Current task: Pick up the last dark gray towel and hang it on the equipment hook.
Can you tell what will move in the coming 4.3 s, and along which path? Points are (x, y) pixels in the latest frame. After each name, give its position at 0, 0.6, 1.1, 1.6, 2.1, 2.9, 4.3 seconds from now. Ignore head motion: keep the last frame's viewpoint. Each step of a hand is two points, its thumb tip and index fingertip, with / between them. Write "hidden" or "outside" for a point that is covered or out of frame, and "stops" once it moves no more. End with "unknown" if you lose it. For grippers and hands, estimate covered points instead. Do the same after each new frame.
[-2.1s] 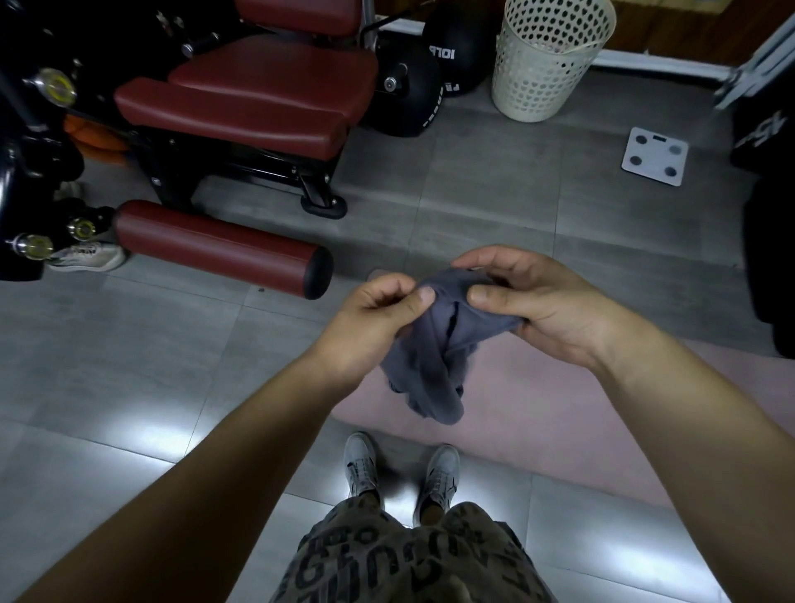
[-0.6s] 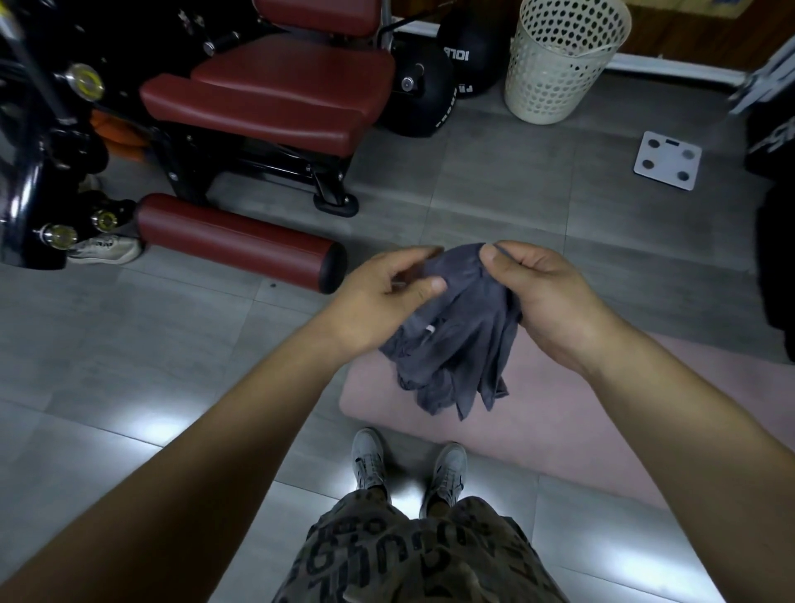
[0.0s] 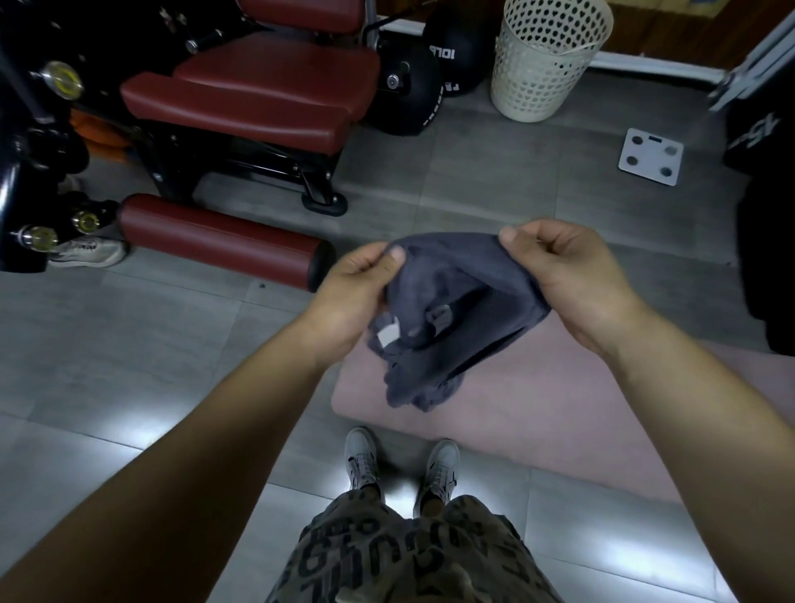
dark gray towel: (457, 305) (436, 321) (452, 329) (442, 331) (487, 332) (501, 333) (462, 320)
left hand: (398, 253)/(418, 260) (433, 264)/(430, 256) (375, 242)/(379, 257) (418, 257)/(424, 267) (467, 271)/(474, 265) (492, 286)/(485, 264) (477, 264)/(458, 268)
right hand: (501, 232)/(497, 250) (479, 234)/(476, 276) (486, 322)/(507, 330) (479, 316)/(473, 318) (482, 320)/(470, 314) (494, 268)/(474, 278) (465, 312)/(477, 306)

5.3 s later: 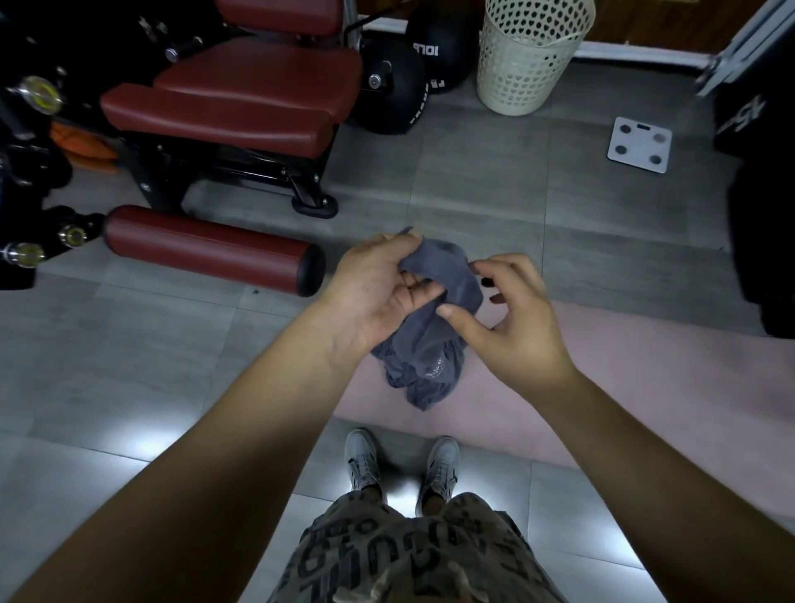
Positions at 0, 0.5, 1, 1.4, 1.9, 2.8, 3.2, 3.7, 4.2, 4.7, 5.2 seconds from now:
dark gray towel: (435, 317) (428, 319) (406, 327) (397, 317) (445, 348) (455, 354) (465, 354) (463, 345) (442, 340) (488, 352) (467, 349)
left hand: (420, 236)/(425, 244) (435, 267)/(435, 270) (405, 260)/(417, 263) (301, 212)/(314, 210) (445, 319)/(451, 306) (468, 310)/(472, 278) (470, 296)/(466, 299) (467, 326)/(466, 262) (431, 261)/(430, 274) (468, 332)/(476, 311) (409, 286)/(402, 294)
right hand: (443, 307)/(464, 278) (452, 284)/(460, 266) (439, 299)/(445, 315) (463, 327)/(492, 337) (460, 297)/(453, 300) (467, 281)/(472, 308) (491, 311)/(514, 338) (489, 305)/(483, 306) (494, 335)/(534, 357) (469, 307)/(470, 323) (507, 328)/(543, 346)

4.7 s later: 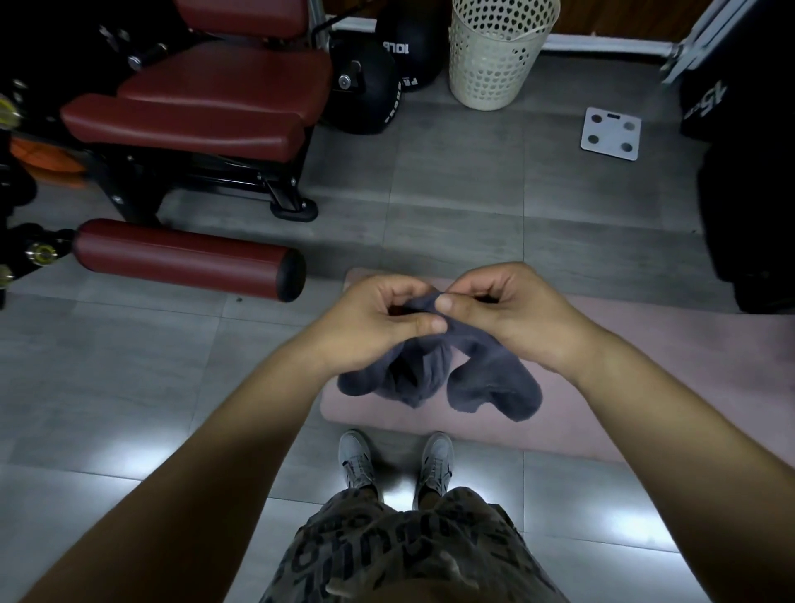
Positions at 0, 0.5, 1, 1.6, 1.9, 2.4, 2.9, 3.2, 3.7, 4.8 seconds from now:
dark gray towel: (460, 346) (442, 344) (438, 347) (436, 318) (408, 334) (438, 334) (447, 343) (449, 348) (414, 321) (383, 311)
left hand: (441, 327)/(447, 306) (382, 285)/(376, 293) (405, 287)/(402, 292) (393, 282)/(371, 265) (404, 286)/(402, 275) (426, 295)/(429, 287) (421, 295)/(434, 288) (438, 303)/(445, 289) (347, 232)/(354, 221) (257, 212)/(267, 207)
right hand: (438, 302)/(439, 318) (479, 321)/(515, 336) (477, 351)/(487, 350) (503, 288)/(489, 288) (456, 332)/(439, 300) (460, 303)/(458, 306) (443, 289)/(437, 285) (440, 283)/(448, 280) (479, 341)/(508, 356) (521, 379)/(539, 383)

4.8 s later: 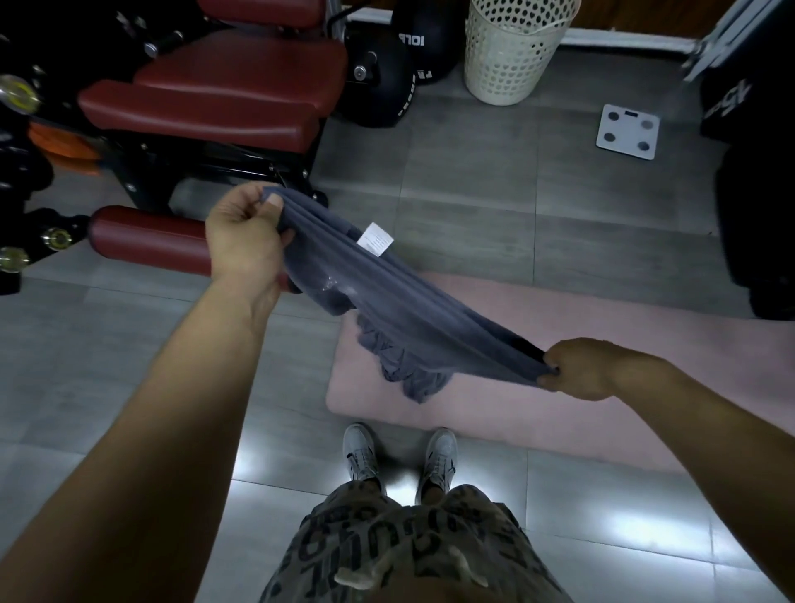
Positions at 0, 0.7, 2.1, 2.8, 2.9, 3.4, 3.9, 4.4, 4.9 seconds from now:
dark gray towel: (397, 305) (415, 283) (424, 293) (443, 340) (440, 342) (446, 336) (431, 312) (409, 300) (404, 295)
left hand: (275, 201)/(286, 196) (240, 235)/(244, 226) (251, 258)/(253, 256) (438, 296)/(434, 298) (434, 308)/(435, 298) (441, 323)/(447, 295) (387, 271)/(408, 262) (348, 242)/(364, 231) (326, 245)/(339, 232)
right hand: (534, 377)/(552, 382) (577, 276)/(588, 276) (601, 259)/(601, 264) (451, 296)/(451, 300) (447, 299)/(445, 304) (449, 308)/(451, 308) (503, 324)/(475, 311) (481, 329)/(486, 319) (492, 308)/(503, 296)

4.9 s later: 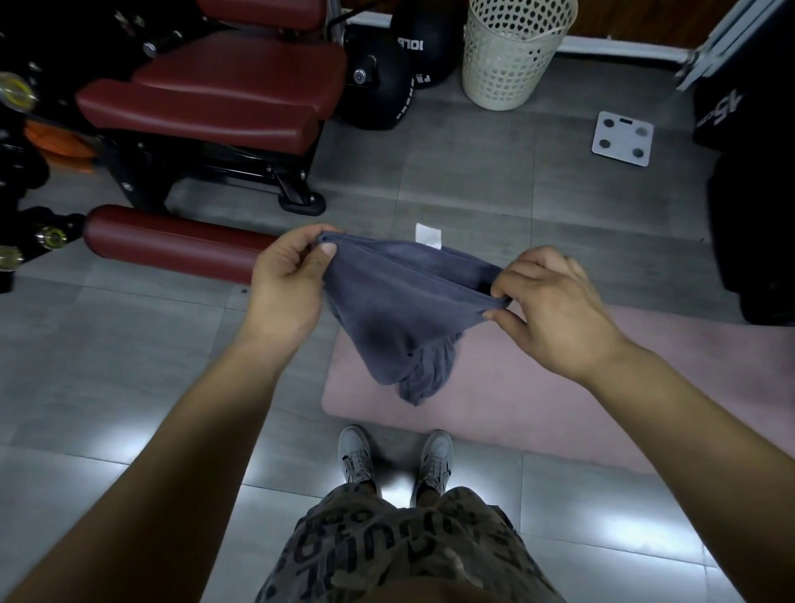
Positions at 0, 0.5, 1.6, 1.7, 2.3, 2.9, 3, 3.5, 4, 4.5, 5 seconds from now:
dark gray towel: (404, 298) (418, 296) (426, 322) (418, 326) (412, 332) (436, 326) (426, 333) (438, 352) (412, 356) (407, 357) (415, 360)
left hand: (327, 248)/(340, 235) (319, 246)/(329, 239) (377, 304)/(397, 289) (376, 312)/(391, 298) (330, 253)/(354, 259) (357, 294)/(392, 290) (329, 280)/(382, 291) (385, 282)/(421, 304) (412, 312)/(447, 318) (407, 282)/(443, 308) (390, 289)/(421, 314)
right hand: (491, 311)/(502, 300) (496, 277)/(521, 277) (498, 354)/(485, 295) (496, 338)/(483, 316) (502, 294)/(471, 293) (530, 228)/(472, 250) (534, 229)/(474, 246) (505, 271)/(523, 262) (442, 310)/(440, 323) (420, 309)/(440, 313) (467, 303)/(475, 309)

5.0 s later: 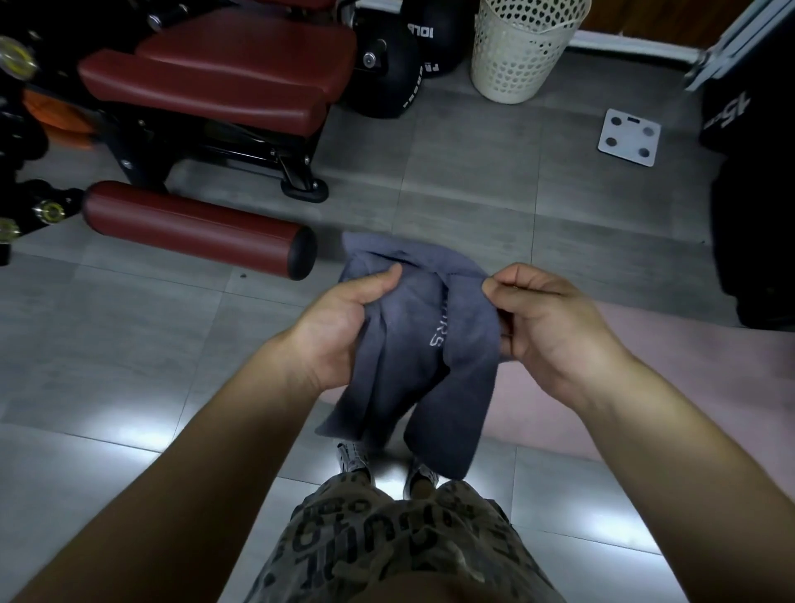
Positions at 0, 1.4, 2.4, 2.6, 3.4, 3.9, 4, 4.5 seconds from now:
dark gray towel: (425, 342) (417, 314) (418, 305) (424, 313) (416, 307) (413, 307) (418, 308) (412, 290)
left hand: (402, 270)/(432, 296) (388, 277)/(450, 285) (384, 241)/(446, 268) (382, 245)/(443, 267) (400, 276)/(420, 286) (401, 264)/(423, 272) (397, 263)/(425, 275) (383, 249)/(417, 262)
right hand: (479, 286)/(489, 292) (421, 348)/(422, 332) (427, 296)/(447, 279) (449, 297)/(457, 295) (432, 314)/(453, 310) (468, 294)/(457, 291) (478, 283)/(465, 281) (446, 319)/(450, 323)

